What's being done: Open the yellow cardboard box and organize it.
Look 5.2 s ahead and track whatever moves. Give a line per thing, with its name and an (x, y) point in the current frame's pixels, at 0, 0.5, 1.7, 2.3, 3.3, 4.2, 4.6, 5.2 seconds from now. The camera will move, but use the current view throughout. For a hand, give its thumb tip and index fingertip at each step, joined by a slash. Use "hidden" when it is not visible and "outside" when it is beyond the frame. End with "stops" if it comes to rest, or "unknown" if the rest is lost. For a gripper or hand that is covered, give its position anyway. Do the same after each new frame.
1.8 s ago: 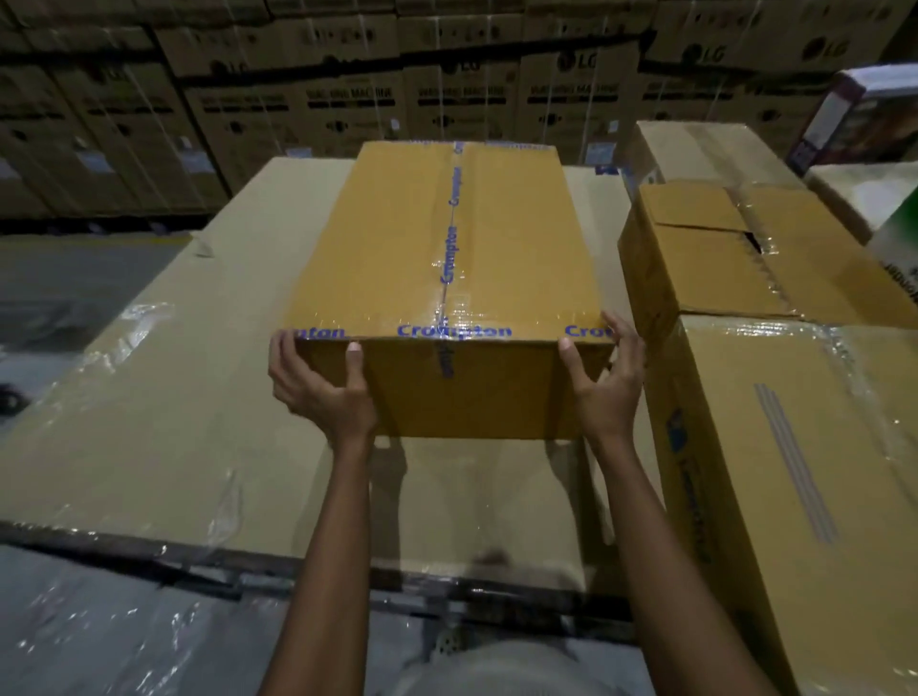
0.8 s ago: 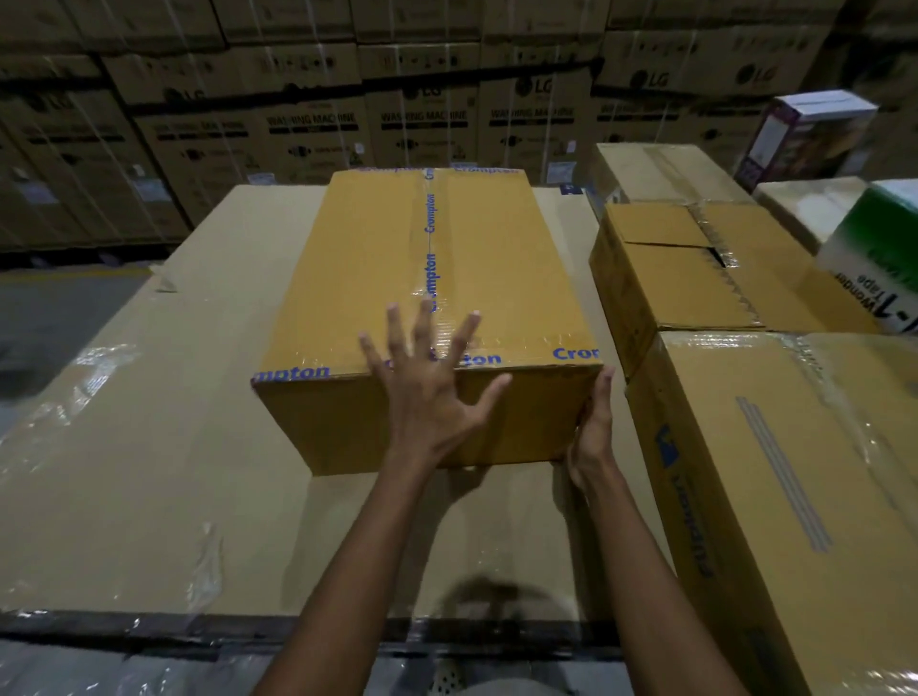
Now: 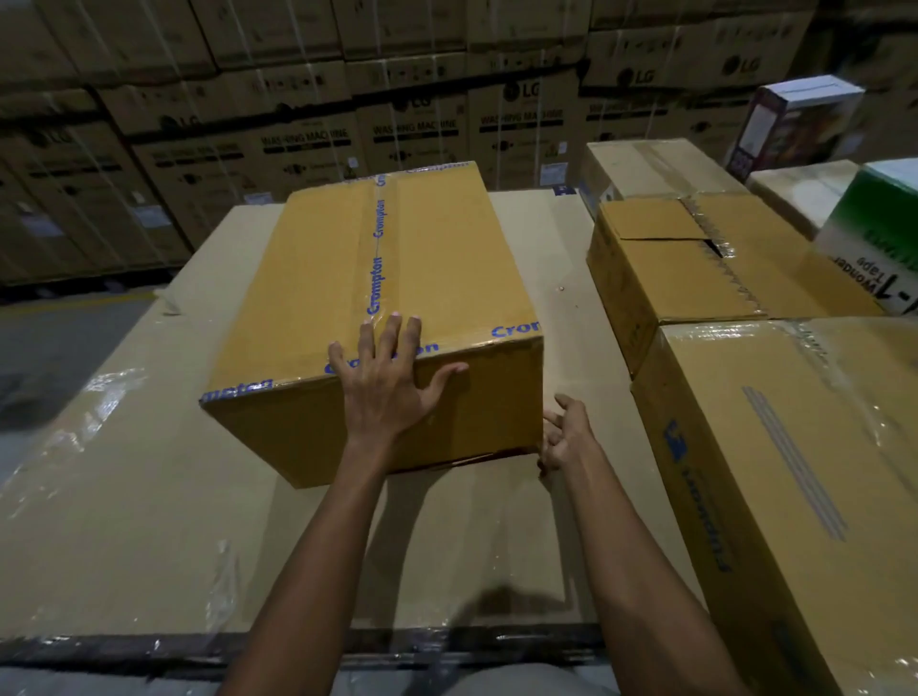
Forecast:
large yellow cardboard box with Crompton tape: (380, 323) (386, 286) (380, 314) (352, 332) (358, 331) (344, 338) (225, 369) (282, 386)
left hand: (460, 362)/(411, 325) (358, 284)/(312, 272) (342, 422)/(363, 420) (328, 374)/(293, 374) (150, 468)/(164, 494) (225, 244)/(224, 251) (120, 311)/(118, 299) (226, 610)/(255, 566)
right hand: (553, 397)/(533, 412) (552, 278)/(547, 275) (302, 377)/(300, 325) (377, 355)/(380, 339) (488, 335)/(511, 322) (279, 278)/(285, 239) (248, 304)/(265, 262) (292, 598)/(323, 557)

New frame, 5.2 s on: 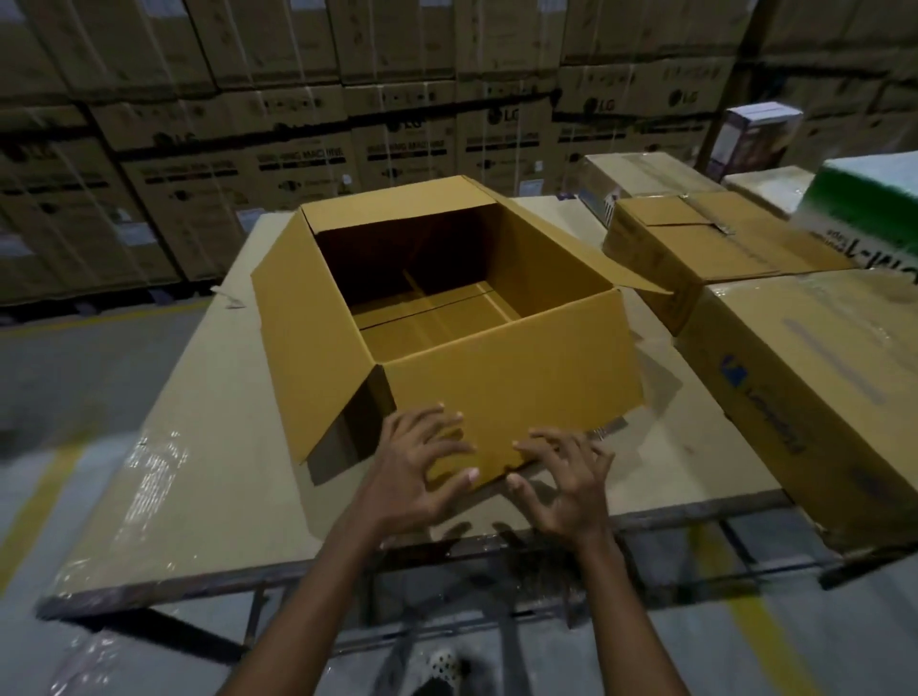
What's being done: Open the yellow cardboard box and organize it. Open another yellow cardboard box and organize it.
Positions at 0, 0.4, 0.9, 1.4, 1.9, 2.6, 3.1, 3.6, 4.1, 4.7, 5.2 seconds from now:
large yellow cardboard box with Crompton tape: (452, 323) (438, 315) (438, 320) (422, 291) (412, 304) (427, 320) (462, 302) (855, 349) stops
yellow Flipkart cardboard box: (818, 387) (818, 387) (818, 387) (818, 387) (818, 387) (818, 387) (818, 387) (818, 387) (818, 387) (851, 396) (844, 396)
left hand: (476, 472)/(473, 451) (394, 262)/(395, 251) (381, 226)/(376, 208) (339, 213)/(330, 193) (356, 252)/(329, 232) (436, 374)/(430, 353) (388, 368)/(387, 347) (629, 423)/(624, 385) (831, 440)/(815, 413) outside (864, 495)/(863, 503)
right hand: (512, 468)/(516, 446) (431, 226)/(432, 219) (388, 215)/(405, 215) (339, 198)/(342, 178) (443, 212)/(458, 190) (465, 349)/(474, 328) (459, 365)/(454, 337) (680, 407)/(692, 386) (876, 431)/(886, 418) outside outside

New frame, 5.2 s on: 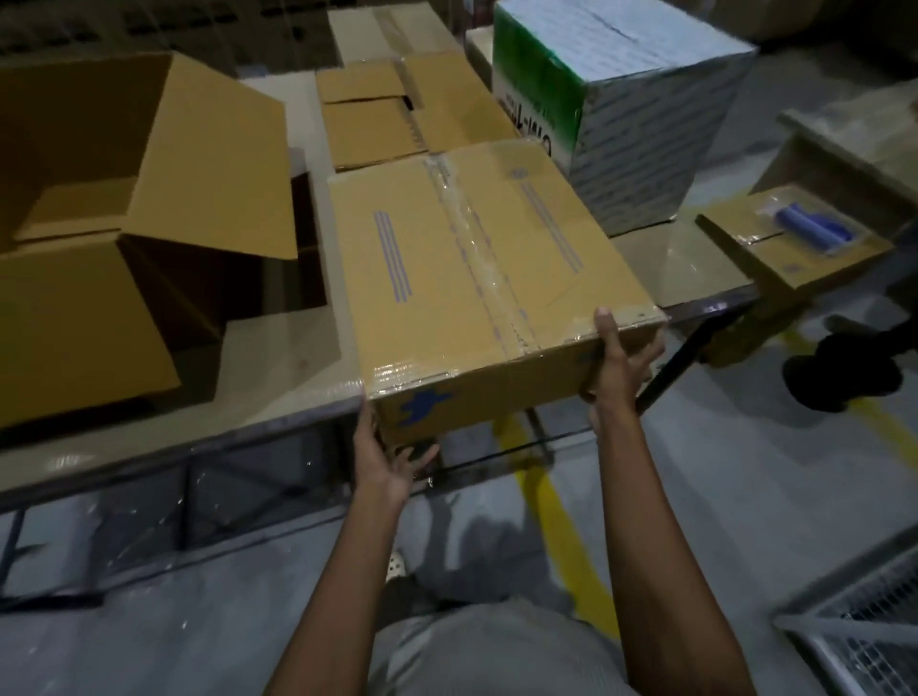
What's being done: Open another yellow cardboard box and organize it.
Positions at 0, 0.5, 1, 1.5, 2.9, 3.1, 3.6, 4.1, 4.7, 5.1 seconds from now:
yellow Flipkart cardboard box: (485, 287) (479, 278) (463, 257) (493, 198) (526, 203) (527, 197) (530, 190) (418, 235) (392, 295) (397, 295)
left hand: (376, 395)/(402, 400) (370, 377)/(392, 381) (329, 285)/(339, 308) (543, 172)/(507, 119) (516, 339)/(497, 334) (537, 345)/(497, 339) (563, 341)/(482, 327) (461, 357)/(429, 327) (399, 385)/(343, 347) (410, 378)/(370, 365)
right hand: (596, 312)/(657, 321) (632, 311)/(641, 328) (602, 288)/(605, 319) (634, 326)/(566, 344) (484, 243)/(527, 186) (474, 248)/(518, 178) (513, 226)/(608, 164) (614, 272)/(615, 282) (440, 375)/(467, 333) (431, 368)/(448, 349)

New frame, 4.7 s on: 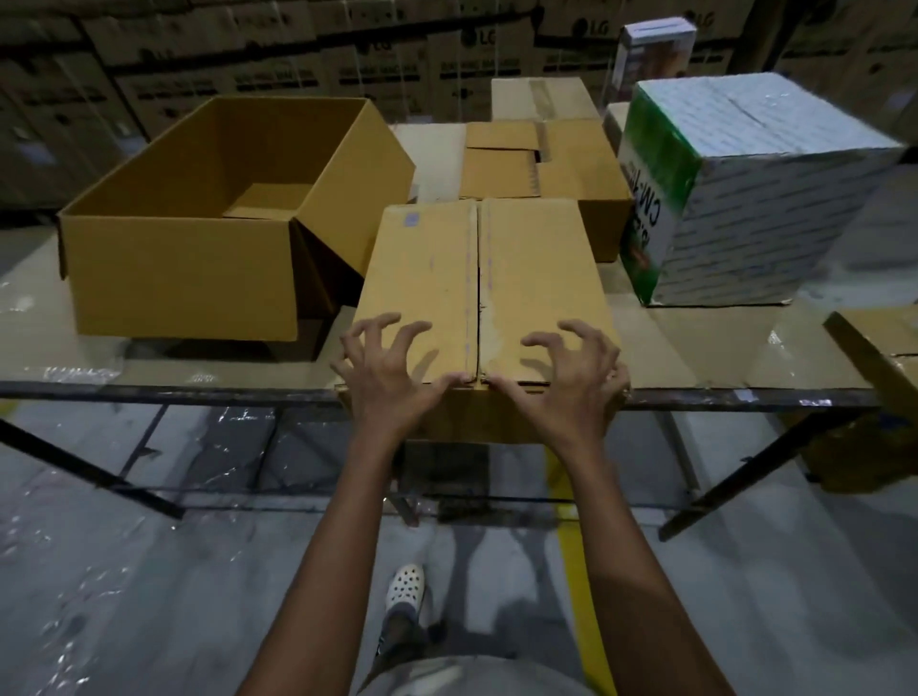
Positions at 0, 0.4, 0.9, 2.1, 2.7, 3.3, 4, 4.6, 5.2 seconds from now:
yellow Flipkart cardboard box: (480, 316) (480, 314) (475, 309) (478, 307) (475, 308) (480, 328) (471, 274) (465, 282) (483, 310)
left hand: (459, 372)/(424, 331) (470, 368)/(441, 351) (219, 306)/(225, 318) (435, 270)/(439, 261) (377, 402)/(382, 384) (411, 229)/(417, 232) (432, 139)/(417, 110) (433, 160)/(421, 147) (352, 350)/(314, 371)
right hand: (495, 373)/(529, 344) (490, 366)/(509, 354) (676, 285)/(702, 275) (583, 307)/(606, 276) (597, 338)/(588, 354) (527, 240)/(524, 258) (514, 128)/(537, 93) (497, 177)/(503, 158) (612, 363)/(650, 376)

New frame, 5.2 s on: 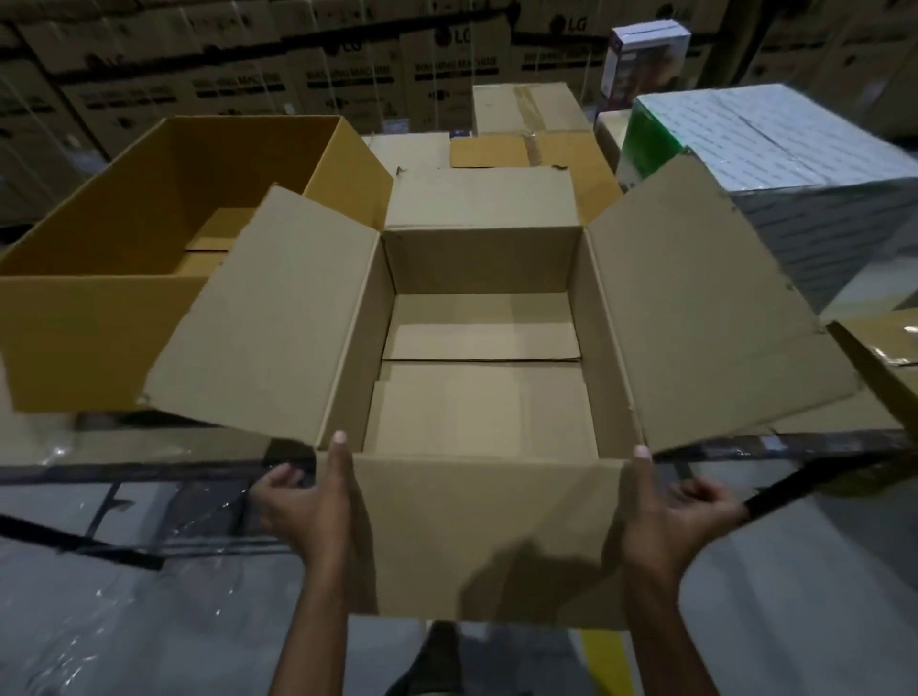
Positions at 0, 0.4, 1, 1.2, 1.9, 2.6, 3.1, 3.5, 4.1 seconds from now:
yellow Flipkart cardboard box: (485, 366) (485, 374) (432, 247) (312, 216) (146, 185) (165, 182) (214, 235) (201, 249) (206, 249)
left hand: (340, 439)/(295, 461) (331, 415)/(343, 449) (57, 274)/(137, 311) outside outside outside (21, 215)/(11, 239) outside (1, 248)/(7, 206)
right hand: (646, 449)/(689, 462) (671, 412)/(635, 455) (744, 304)/(692, 383) (555, 244)/(531, 330) (222, 155)/(243, 221) (211, 147)/(202, 187) (244, 200)/(251, 213) (212, 238)/(246, 226) (238, 296)/(181, 250)

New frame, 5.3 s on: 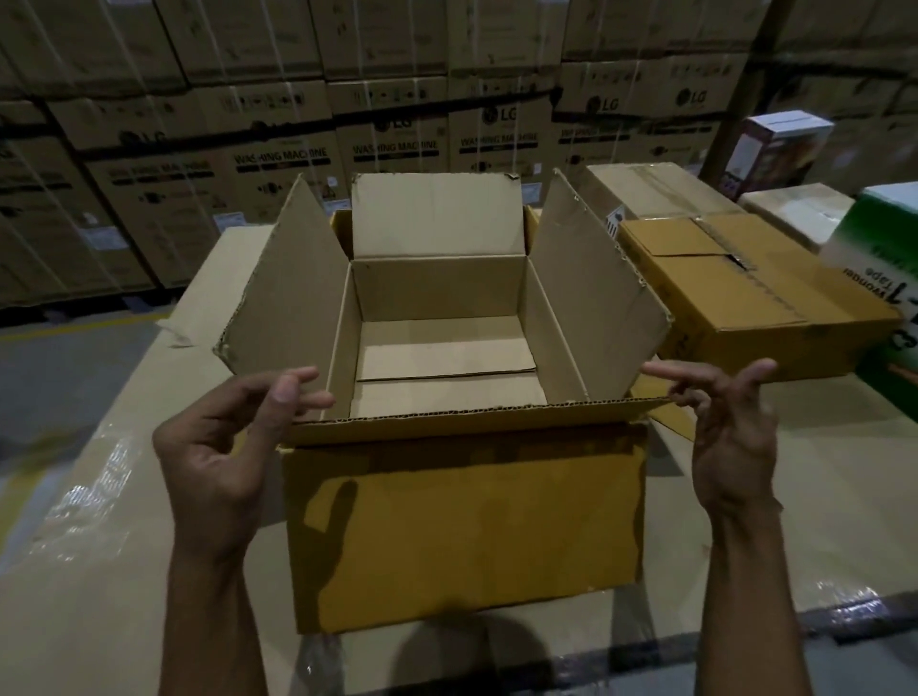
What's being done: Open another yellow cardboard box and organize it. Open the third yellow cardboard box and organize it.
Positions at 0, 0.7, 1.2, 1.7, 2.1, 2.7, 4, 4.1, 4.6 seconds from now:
small yellow Eveready cardboard box: (749, 294) (749, 294) (749, 294) (739, 294) (742, 301) (776, 260) (722, 283) (718, 283) (705, 299)
left hand: (282, 378)/(305, 367) (802, 441)/(791, 397) (777, 320)/(740, 321) (728, 315)/(696, 326) (709, 325)/(681, 326) (740, 385)/(744, 384) (911, 260)/(909, 248) (899, 247)/(894, 236) (822, 171)/(781, 182)
right hand: (767, 361)/(658, 367) (839, 377)/(789, 388) outside (866, 303)/(880, 288) (861, 319)/(904, 308) (890, 241)/(915, 206) (894, 395)/(878, 396) (872, 397)/(855, 399) (849, 350)/(846, 353)

